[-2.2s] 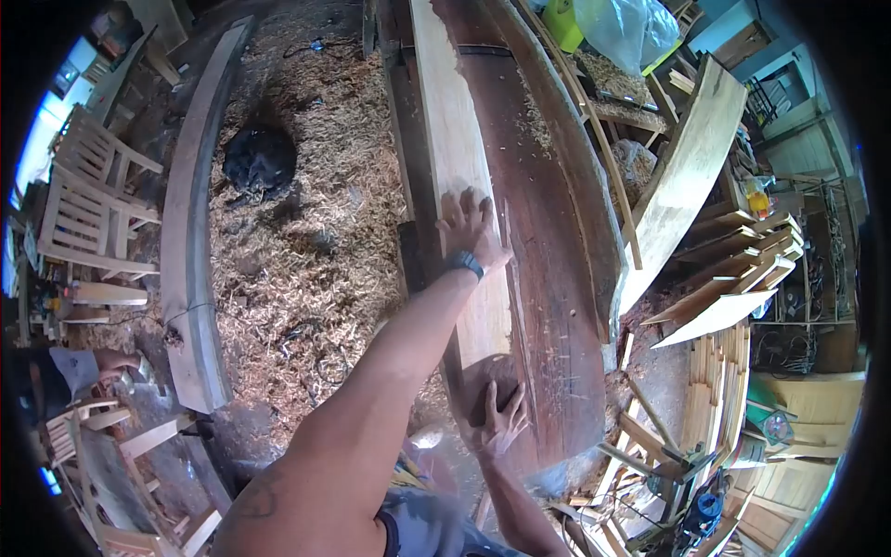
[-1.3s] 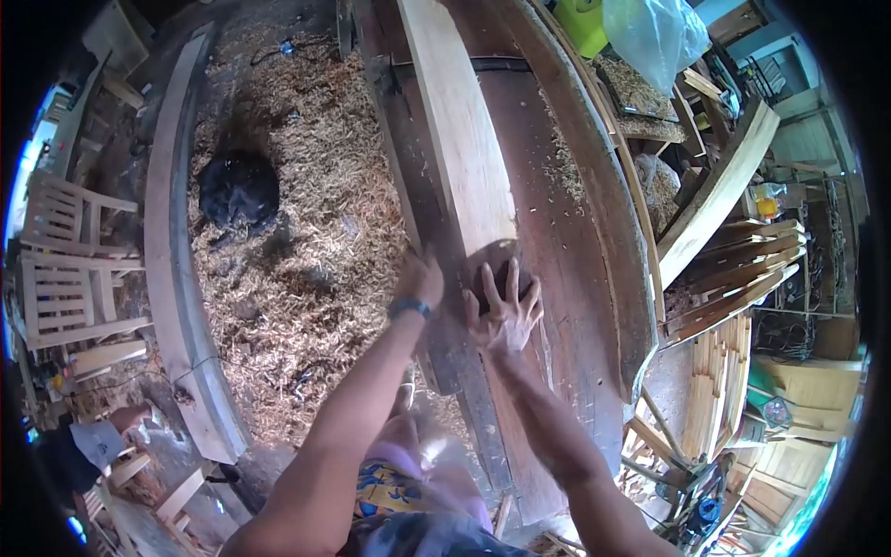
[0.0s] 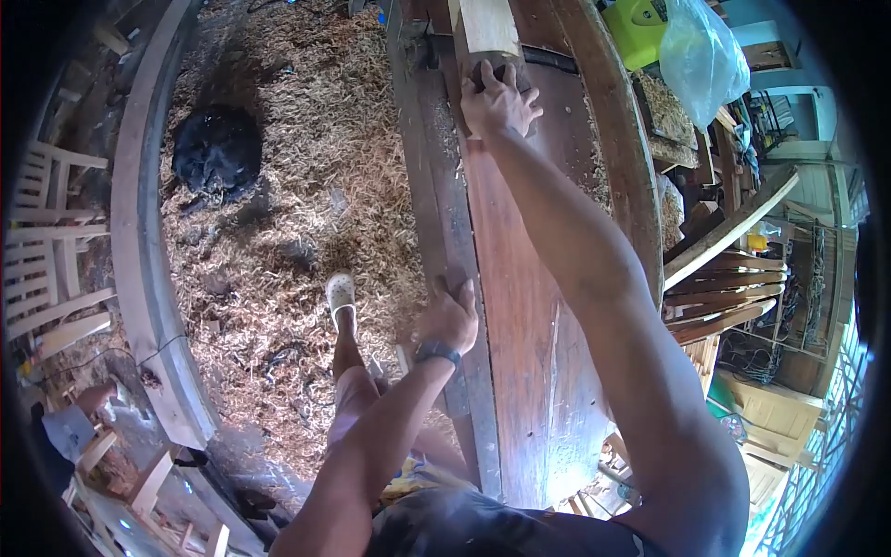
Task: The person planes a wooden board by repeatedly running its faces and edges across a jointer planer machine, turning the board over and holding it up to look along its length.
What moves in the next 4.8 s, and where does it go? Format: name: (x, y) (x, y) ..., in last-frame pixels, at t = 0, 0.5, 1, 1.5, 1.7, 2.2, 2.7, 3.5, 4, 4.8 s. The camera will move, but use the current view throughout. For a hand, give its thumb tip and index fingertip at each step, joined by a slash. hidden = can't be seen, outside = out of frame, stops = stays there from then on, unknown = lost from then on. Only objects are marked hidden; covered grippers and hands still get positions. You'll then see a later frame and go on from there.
long pale wooden board with dark patches: (487, 19) (477, 2) outside outside outside outside outside (453, 433) (471, 547) (478, 556)
left hand: (469, 282)/(437, 276) (470, 287)/(437, 277) (475, 297)/(437, 282) (478, 302)/(437, 287) (479, 301)/(438, 285) (456, 288)/(446, 290) (276, 207)/(325, 212) outside/(454, 544) outside outside
right hand: (467, 82)/(487, 61) (458, 31)/(477, 15) outside outside outside (318, 11)/outside (274, 237)/(329, 170) (471, 547)/(445, 512) outside/(450, 551) outside

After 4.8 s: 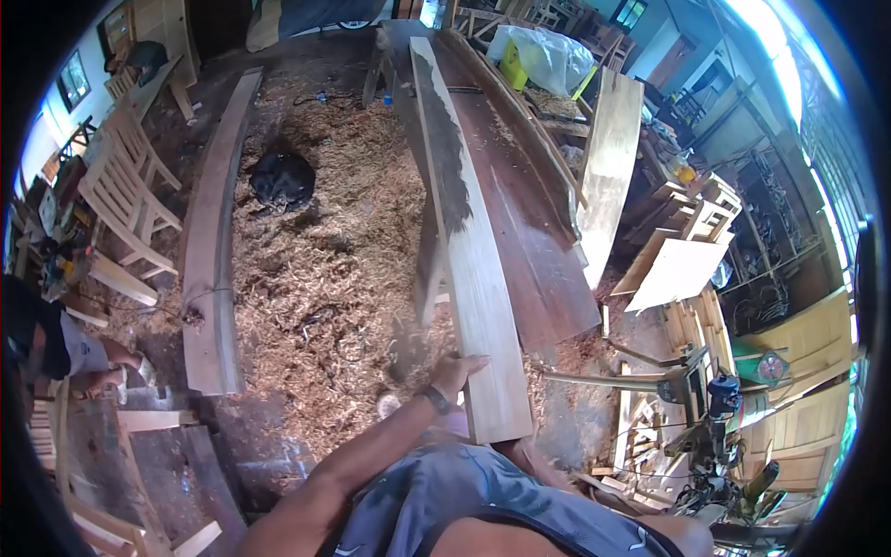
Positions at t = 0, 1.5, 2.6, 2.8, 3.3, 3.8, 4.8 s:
long pale wooden board with dark patches: (465, 216) (529, 264) (516, 347) (524, 350) (535, 361) (532, 343) (508, 246)
left hand: (485, 358)/(485, 357) (553, 268)/(509, 255) (544, 397)/(539, 397) (552, 370)/(534, 340) (550, 332)/(544, 301) (542, 304)/(535, 272) (502, 209)/(493, 181)
right hand: (532, 395)/(503, 387) (594, 481)/(578, 482) (608, 537)/(592, 538) (603, 551)/(588, 553) (608, 541)/(587, 545) (602, 528)/(577, 532) (588, 462)/(563, 463)

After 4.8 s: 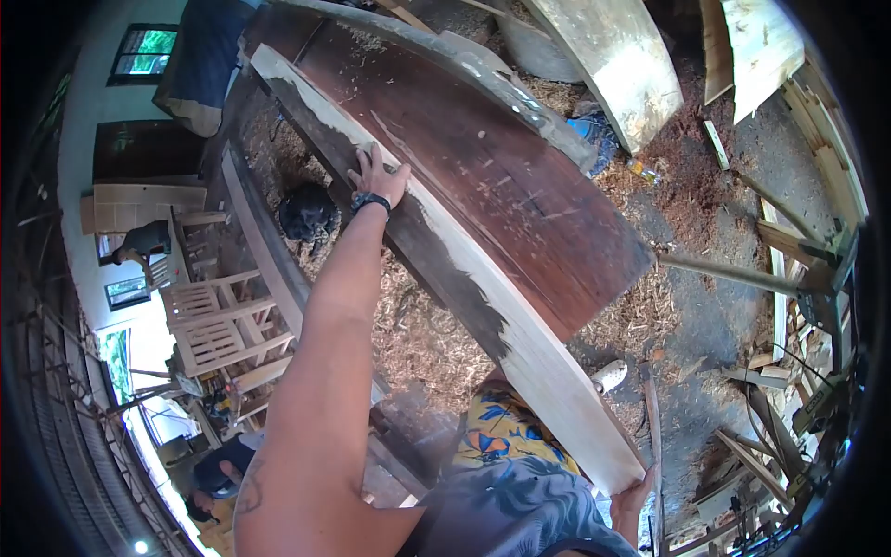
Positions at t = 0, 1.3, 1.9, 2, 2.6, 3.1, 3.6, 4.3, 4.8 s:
long pale wooden board with dark patches: (425, 237) (371, 182) (342, 159) (340, 153) (315, 120) (305, 108) (306, 113) (278, 125) (267, 119)
left hand: (407, 167)/(373, 143) (371, 133)/(342, 126) (345, 114)/(323, 108) (340, 109)/(319, 102) (312, 83)/(297, 79) (299, 67)/(287, 64) (282, 126)/(283, 138) (338, 178)/(354, 187) (335, 179)/(351, 184)
right hand: (656, 468)/(634, 456) (534, 378)/(532, 385) (490, 326)/(490, 342) (478, 312)/(480, 327) (406, 227)/(408, 252) (365, 172)/(373, 196) (354, 185)/(372, 171) (334, 181)/(328, 153) (322, 161)/(318, 135)

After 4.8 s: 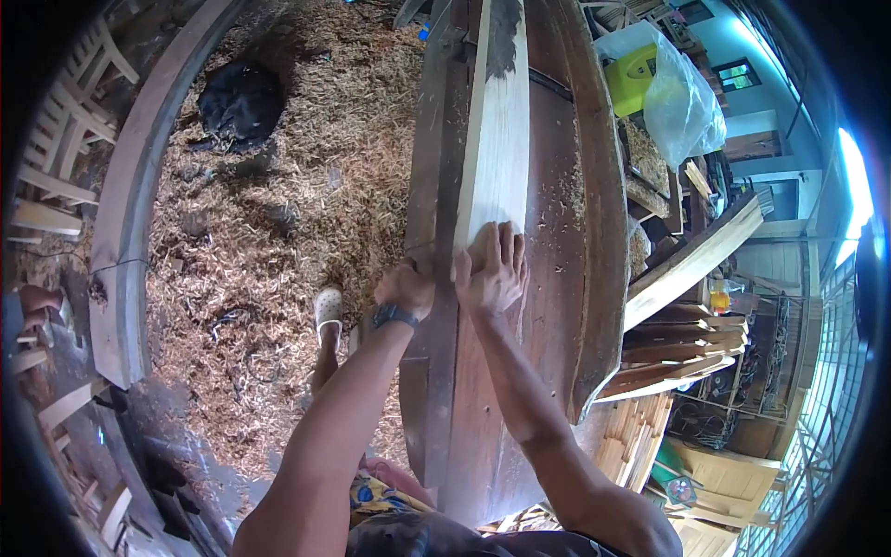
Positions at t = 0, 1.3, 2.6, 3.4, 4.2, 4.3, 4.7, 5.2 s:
long pale wooden board with dark patches: (498, 104) (497, 28) outside (404, 65) (497, 362) (495, 366) (472, 376) (447, 454)
left hand: (423, 257)/(415, 269) (425, 263)/(420, 279) (439, 276)/(426, 288) (293, 276)/(304, 266) outside/(417, 516) (454, 521)/(417, 461) (510, 385)/(449, 322) (461, 515)/(435, 493)
right hand: (461, 248)/(496, 223) (476, 74)/(501, 69) outside/(391, 9) (323, 302)/(321, 317) (456, 543)/(430, 536) (459, 555)/(435, 549) outside outside

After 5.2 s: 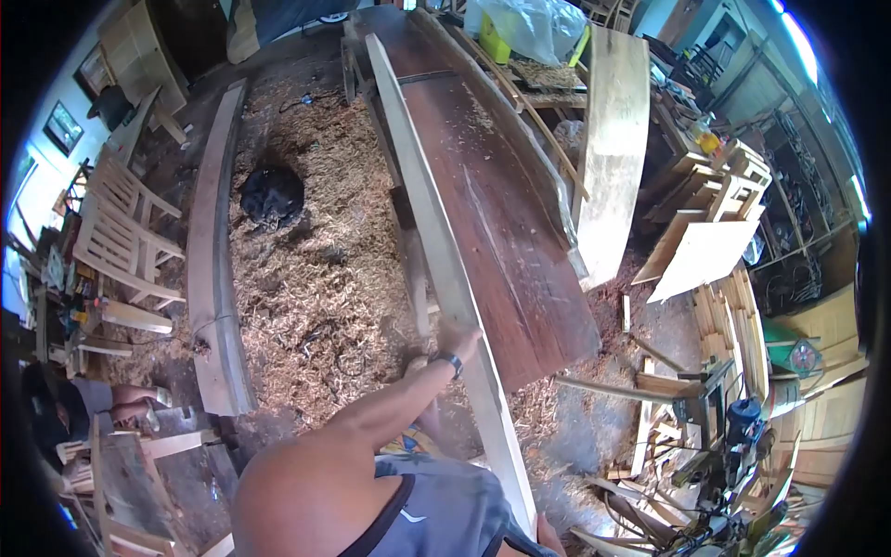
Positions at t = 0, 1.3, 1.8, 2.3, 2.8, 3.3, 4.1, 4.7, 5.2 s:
long pale wooden board with dark patches: (448, 278) (489, 418) (501, 427) (500, 406) (496, 381) (488, 349) (468, 272) (451, 213) (442, 193)
left hand: (481, 330)/(457, 322) (512, 508)/(510, 507) (528, 383)/(512, 357) (515, 344)/(500, 315) (506, 317)/(491, 287) (496, 279)/(480, 249) (466, 202)/(451, 174) (443, 149)/(430, 127) (442, 118)/(422, 108)
right hand: (554, 502)/(535, 504) outside outside outside outside (573, 550)/(551, 550) (563, 509)/(539, 511) (554, 451)/(529, 453) (534, 411)/(522, 418)

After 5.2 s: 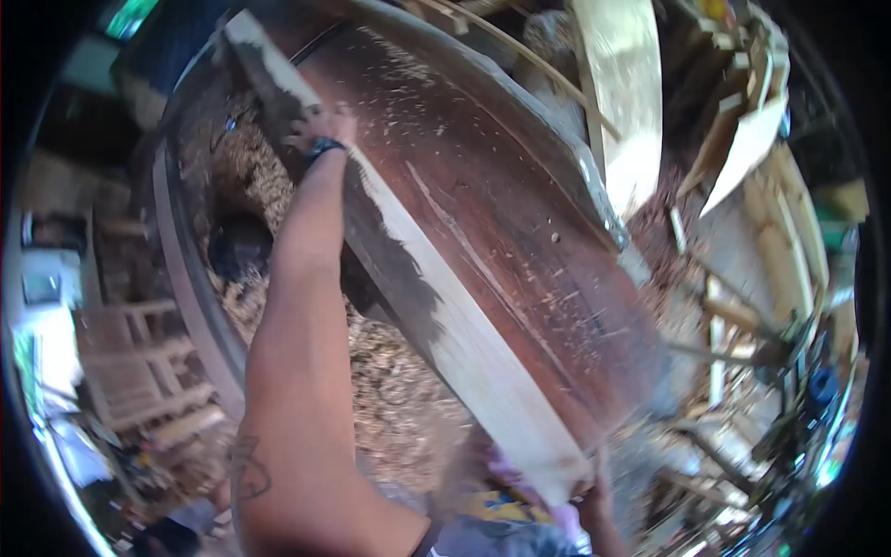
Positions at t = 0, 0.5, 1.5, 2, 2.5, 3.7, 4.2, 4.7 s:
long pale wooden board with dark patches: (390, 244) (386, 248) (361, 244) (331, 244) (308, 220) (259, 144) (248, 110) (239, 94)
left hand: (345, 103)/(313, 104) (397, 301)/(364, 299) (406, 309)/(393, 299) (400, 315)/(394, 302) (401, 319)/(389, 309) (418, 316)/(411, 307) (335, 225)/(344, 238) (347, 227)/(352, 243)
right hand: (596, 471)/(585, 467) (538, 490)/(550, 463) (505, 451)/(515, 420) (471, 412)/(477, 379) (432, 351)/(439, 314) (323, 198)/(333, 178) (299, 154)/(306, 135) (275, 127)/(284, 114)

